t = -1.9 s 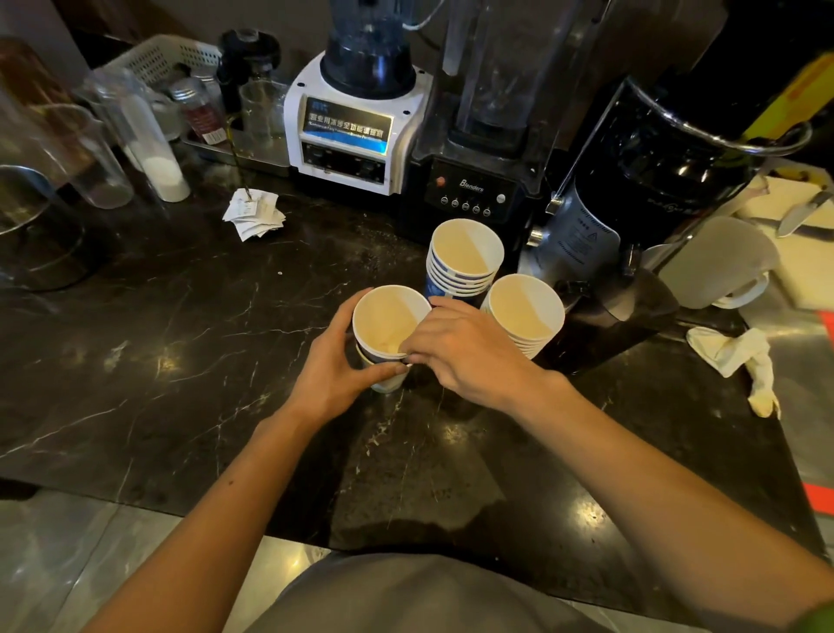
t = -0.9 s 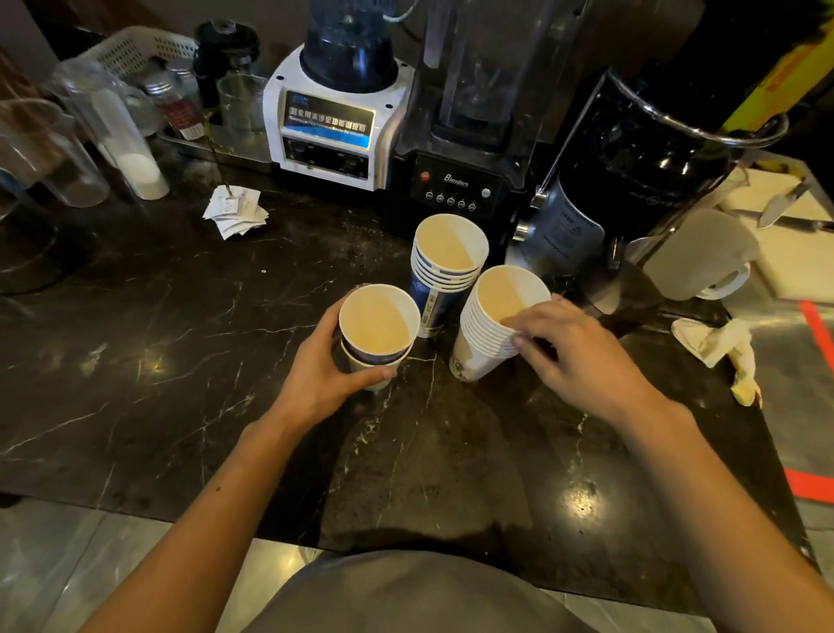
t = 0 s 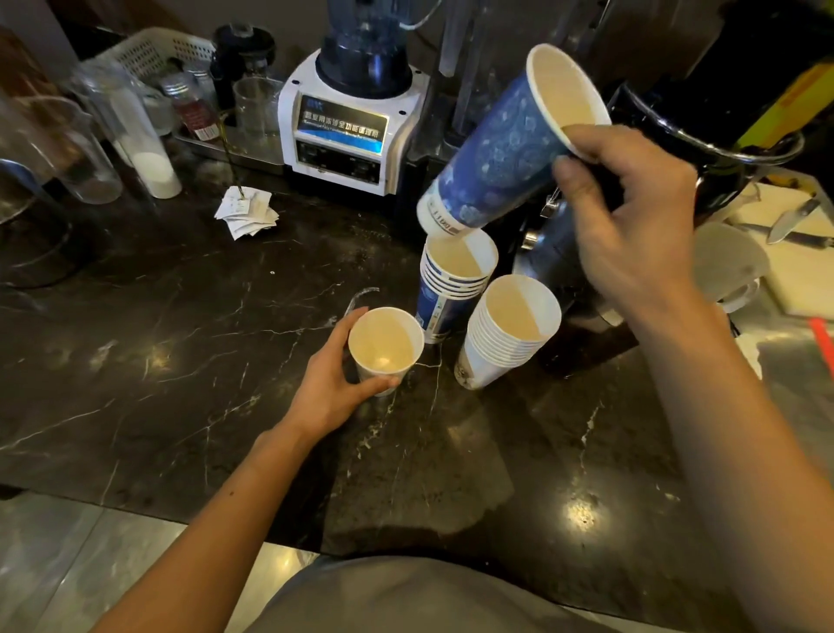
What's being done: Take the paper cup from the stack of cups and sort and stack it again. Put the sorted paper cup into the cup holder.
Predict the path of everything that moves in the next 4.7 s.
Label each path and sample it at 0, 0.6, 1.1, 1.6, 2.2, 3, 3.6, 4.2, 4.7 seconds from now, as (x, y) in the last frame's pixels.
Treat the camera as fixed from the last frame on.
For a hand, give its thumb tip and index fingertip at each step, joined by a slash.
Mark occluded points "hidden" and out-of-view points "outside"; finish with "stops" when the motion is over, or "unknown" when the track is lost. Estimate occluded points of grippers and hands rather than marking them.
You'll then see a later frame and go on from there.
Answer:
blue patterned paper cup: (512, 146) (464, 249) (464, 248) (464, 248) (464, 248) hidden hidden hidden hidden
white printed paper cup: (384, 350) (385, 350) (385, 336) (530, 252) (527, 305) hidden hidden hidden hidden
stack of blue paper cups: (452, 283) (452, 283) (452, 283) (452, 283) (452, 283) (472, 275) (659, 361) outside outside
stack of white paper cups: (506, 333) (506, 333) (506, 333) (506, 333) (522, 322) (526, 323) (708, 414) outside outside
left hand: (393, 381)/(368, 309) (395, 381)/(369, 312) (400, 364)/(371, 286) (502, 291)/(480, 194) (467, 298)/(422, 221) (463, 318)/(437, 254) (590, 399)/(560, 315) outside outside
right hand: (567, 163)/(555, 141) (470, 278)/(457, 259) (441, 347)/(438, 266) (535, 290)/(595, 195) (519, 335)/(561, 274) (485, 354)/(546, 297) (634, 441)/(711, 383) outside outside

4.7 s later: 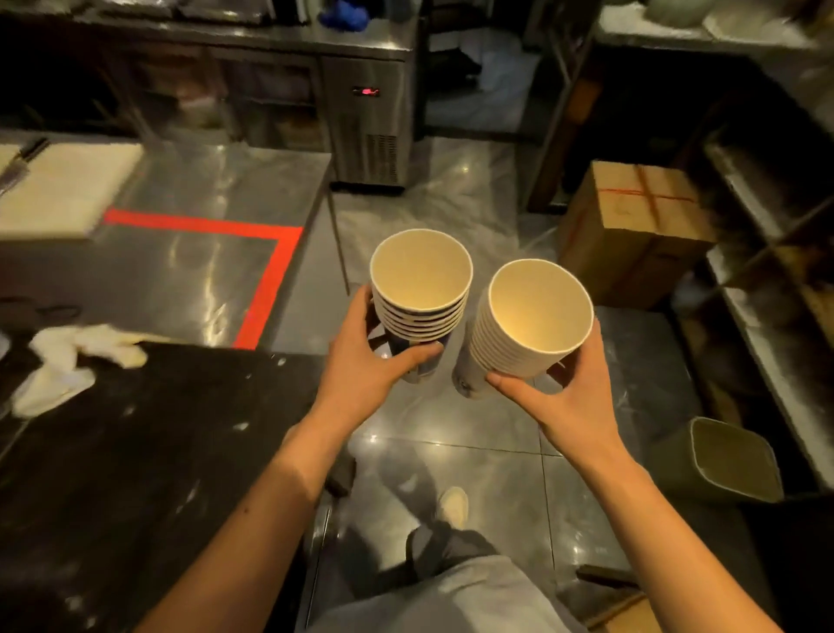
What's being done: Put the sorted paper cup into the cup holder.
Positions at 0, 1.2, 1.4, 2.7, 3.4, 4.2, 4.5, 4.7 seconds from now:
stack of blue paper cups: (420, 300) (683, 80) (722, 83) outside outside outside outside outside
stack of white paper cups: (524, 328) (738, 107) (775, 107) outside outside stops
left hand: (444, 344)/(400, 274) (681, 92)/(687, 57) (720, 93)/(732, 61) outside outside outside outside outside
right hand: (493, 373)/(562, 290) (700, 102)/(783, 80) (742, 96)/(824, 86) outside outside outside outside outside

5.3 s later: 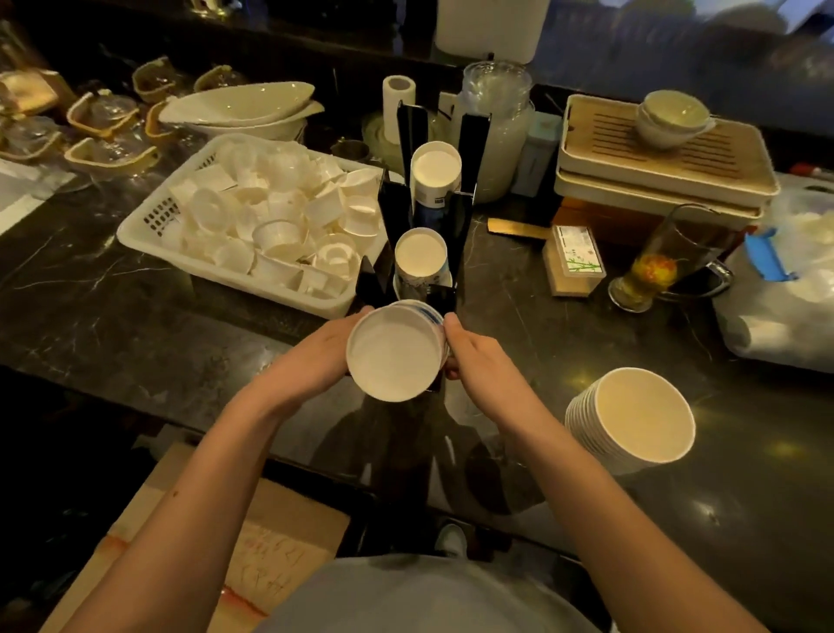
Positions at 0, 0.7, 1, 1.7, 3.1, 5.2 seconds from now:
stack of white paper cups: (625, 422) (625, 422) (625, 422) (625, 422) (639, 389) (426, 214)
left hand: (364, 353)/(382, 337) (385, 318)/(407, 336) (371, 327)/(391, 316) (386, 327)/(385, 274) (688, 392)/(592, 311) (407, 191)/(432, 204)
right hand: (447, 312)/(426, 357) (425, 331)/(418, 347) (421, 339)/(422, 318) (432, 348)/(449, 297) (672, 411)/(670, 355) (468, 187)/(434, 232)

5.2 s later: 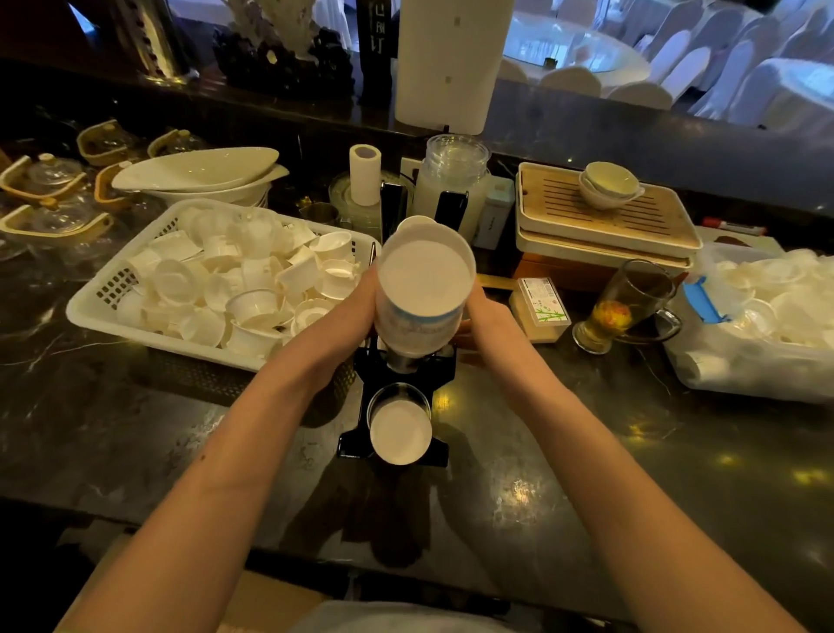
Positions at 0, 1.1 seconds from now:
stack of white paper cups: (422, 290) (410, 323)
left hand: (406, 271)/(433, 285) (399, 298)/(414, 293)
right hand: (463, 266)/(432, 307) (442, 291)/(419, 292)

